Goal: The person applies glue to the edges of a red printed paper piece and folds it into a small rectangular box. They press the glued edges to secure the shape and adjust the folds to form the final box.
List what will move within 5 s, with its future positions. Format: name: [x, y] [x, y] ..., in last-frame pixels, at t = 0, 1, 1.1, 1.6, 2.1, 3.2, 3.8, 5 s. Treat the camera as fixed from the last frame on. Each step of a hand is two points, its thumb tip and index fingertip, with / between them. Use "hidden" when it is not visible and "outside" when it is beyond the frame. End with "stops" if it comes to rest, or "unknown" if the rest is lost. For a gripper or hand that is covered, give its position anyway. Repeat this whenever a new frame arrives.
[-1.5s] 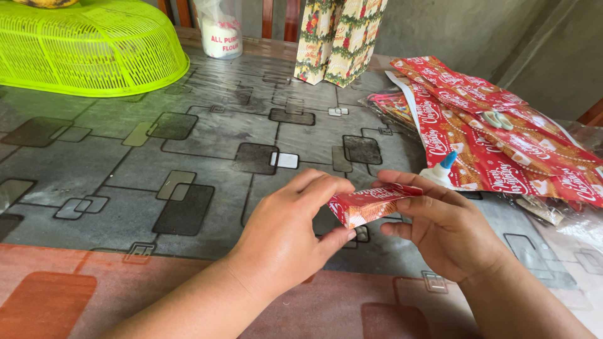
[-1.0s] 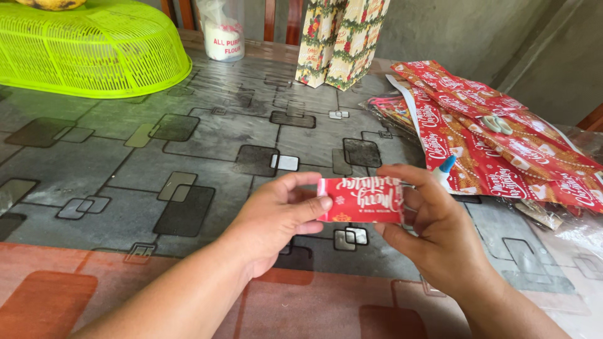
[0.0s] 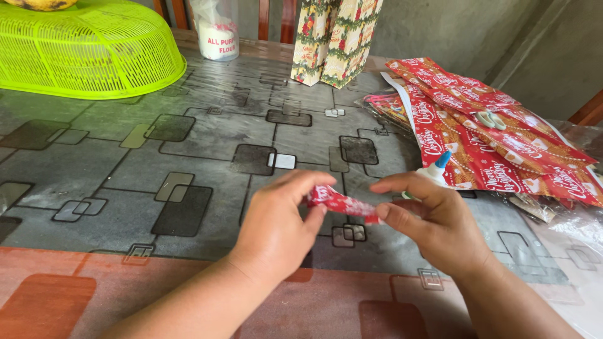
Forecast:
small red Christmas paper box: [343, 203] [369, 238] [369, 239] [361, 238] [365, 238] [371, 259] [347, 214] [354, 197]
left hand: [323, 205]/[330, 180] [349, 221]/[345, 212] [348, 221]/[345, 215] [340, 213]/[338, 209] [342, 215]/[340, 212] [353, 236]/[352, 228] [329, 199]/[336, 201] [327, 196]/[327, 199]
right hand: [382, 210]/[375, 193] [378, 207]/[383, 206] [377, 207]/[381, 204] [372, 224]/[372, 199] [379, 218]/[375, 205] [381, 229]/[363, 226] [379, 222]/[372, 206] [380, 203]/[381, 192]

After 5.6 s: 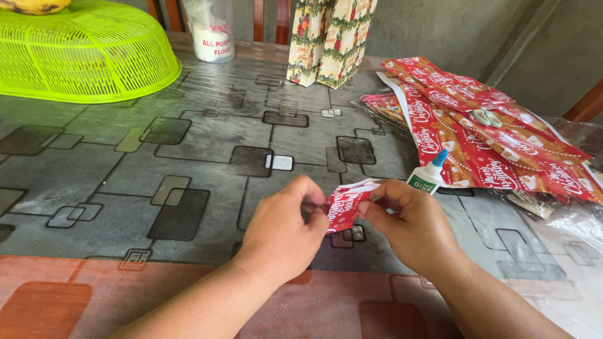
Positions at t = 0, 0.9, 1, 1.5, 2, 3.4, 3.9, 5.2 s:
small red Christmas paper box: [347, 204] [341, 209] [343, 208] [347, 217] [359, 228] [339, 247] [336, 245] [338, 235]
left hand: [322, 210]/[318, 202] [318, 206]/[316, 201] [320, 211]/[318, 207] [337, 229]/[343, 192] [341, 237]/[354, 215] [343, 232]/[335, 232] [338, 231]/[336, 230] [337, 231]/[331, 236]
right hand: [362, 208]/[360, 206] [378, 205]/[377, 177] [378, 206]/[375, 181] [369, 212]/[365, 202] [389, 221]/[372, 216] [364, 233]/[366, 234] [355, 255]/[355, 227] [357, 243]/[358, 222]

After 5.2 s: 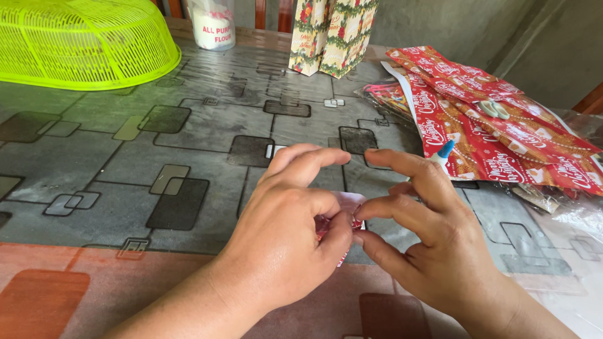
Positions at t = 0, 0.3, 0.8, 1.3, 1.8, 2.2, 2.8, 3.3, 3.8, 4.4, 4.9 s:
small red Christmas paper box: [342, 225] [342, 221] [341, 225] [346, 228] [345, 227] [339, 238] [345, 229] [352, 221] [355, 222] [358, 225] [354, 227]
left hand: [342, 221]/[335, 227] [337, 226]/[344, 199] [330, 226]/[346, 183] [332, 230]/[327, 220] [343, 239]/[342, 236] [334, 229]/[325, 223] [344, 237]/[341, 217] [355, 245]/[342, 239] [352, 245]/[344, 240] [351, 243]/[355, 229] [347, 244]/[348, 231]
right hand: [362, 234]/[363, 213] [367, 232]/[366, 211] [367, 234]/[368, 214] [374, 229]/[374, 209] [368, 224]/[367, 202] [365, 233]/[367, 214] [370, 235]/[374, 223] [370, 235]/[373, 225] [374, 235]/[374, 218] [366, 250]/[374, 229] [364, 246]/[369, 225]

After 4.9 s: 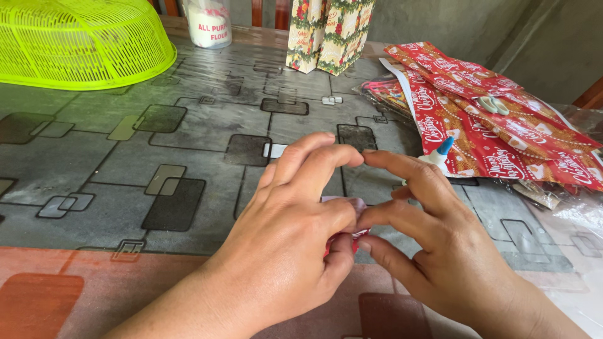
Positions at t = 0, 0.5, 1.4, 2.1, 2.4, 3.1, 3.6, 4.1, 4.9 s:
small red Christmas paper box: [351, 225] [356, 225] [359, 211] [367, 212] [361, 217] [362, 215] [361, 211] [353, 218] [355, 222]
left hand: [343, 242]/[344, 229] [349, 243]/[355, 221] [352, 238]/[362, 211] [354, 245]/[365, 227] [348, 236]/[354, 221] [353, 242]/[352, 226] [354, 240]/[347, 230] [353, 247]/[345, 235] [347, 250]/[349, 239]
right hand: [362, 245]/[366, 223] [367, 247]/[373, 232] [375, 249]/[374, 213] [382, 233]/[375, 211] [380, 226]/[378, 208] [372, 239]/[374, 220] [372, 236]/[370, 221] [369, 244]/[368, 227] [375, 248]/[370, 230]

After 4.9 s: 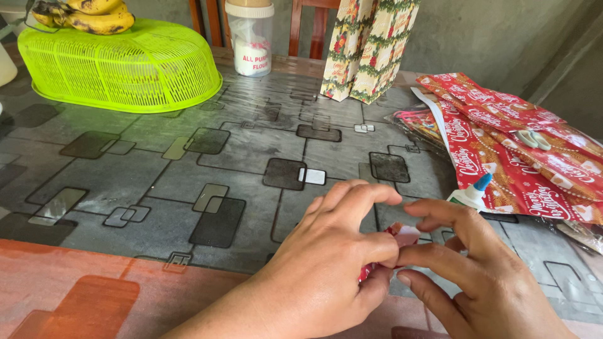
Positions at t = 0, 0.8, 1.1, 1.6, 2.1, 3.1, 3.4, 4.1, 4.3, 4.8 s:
small red Christmas paper box: [388, 250] [390, 246] [393, 252] [387, 251] [386, 248] [386, 247] [385, 251] [394, 253] [397, 268] [408, 267]
left hand: [381, 279]/[383, 267] [379, 273]/[383, 265] [382, 275]/[383, 271] [373, 267]/[377, 261] [373, 257]/[374, 247] [375, 258]/[374, 249] [375, 256]/[374, 246] [376, 261]/[377, 253] [375, 274]/[376, 266] [387, 271]/[395, 260]
right hand: [408, 279]/[403, 260] [404, 282]/[403, 254] [408, 279]/[405, 261] [423, 281]/[413, 250] [431, 267]/[413, 250] [409, 262]/[407, 240] [403, 265]/[404, 244] [406, 279]/[403, 249] [443, 279]/[411, 261] [428, 274]/[418, 265]

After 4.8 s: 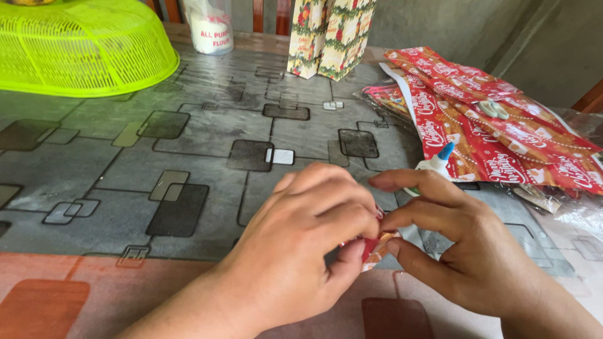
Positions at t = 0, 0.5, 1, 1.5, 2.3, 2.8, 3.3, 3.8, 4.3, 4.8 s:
small red Christmas paper box: [376, 242] [369, 252] [365, 240] [363, 239] [362, 240] [363, 232] [358, 229] [356, 231] [358, 228] [358, 218]
left hand: [356, 248]/[363, 236] [371, 251]/[370, 236] [360, 237]/[354, 229] [354, 236]/[352, 226] [354, 237]/[353, 232] [374, 251]/[362, 240] [371, 253]/[362, 240] [373, 252]/[364, 244] [373, 250]/[368, 244] [366, 232]/[350, 178]
right hand: [396, 248]/[386, 240] [388, 240]/[388, 235] [380, 247]/[383, 227] [375, 247]/[375, 227] [385, 257]/[379, 223] [381, 249]/[378, 231] [381, 246]/[380, 237] [387, 252]/[381, 235] [385, 250]/[386, 241] [401, 228]/[398, 224]

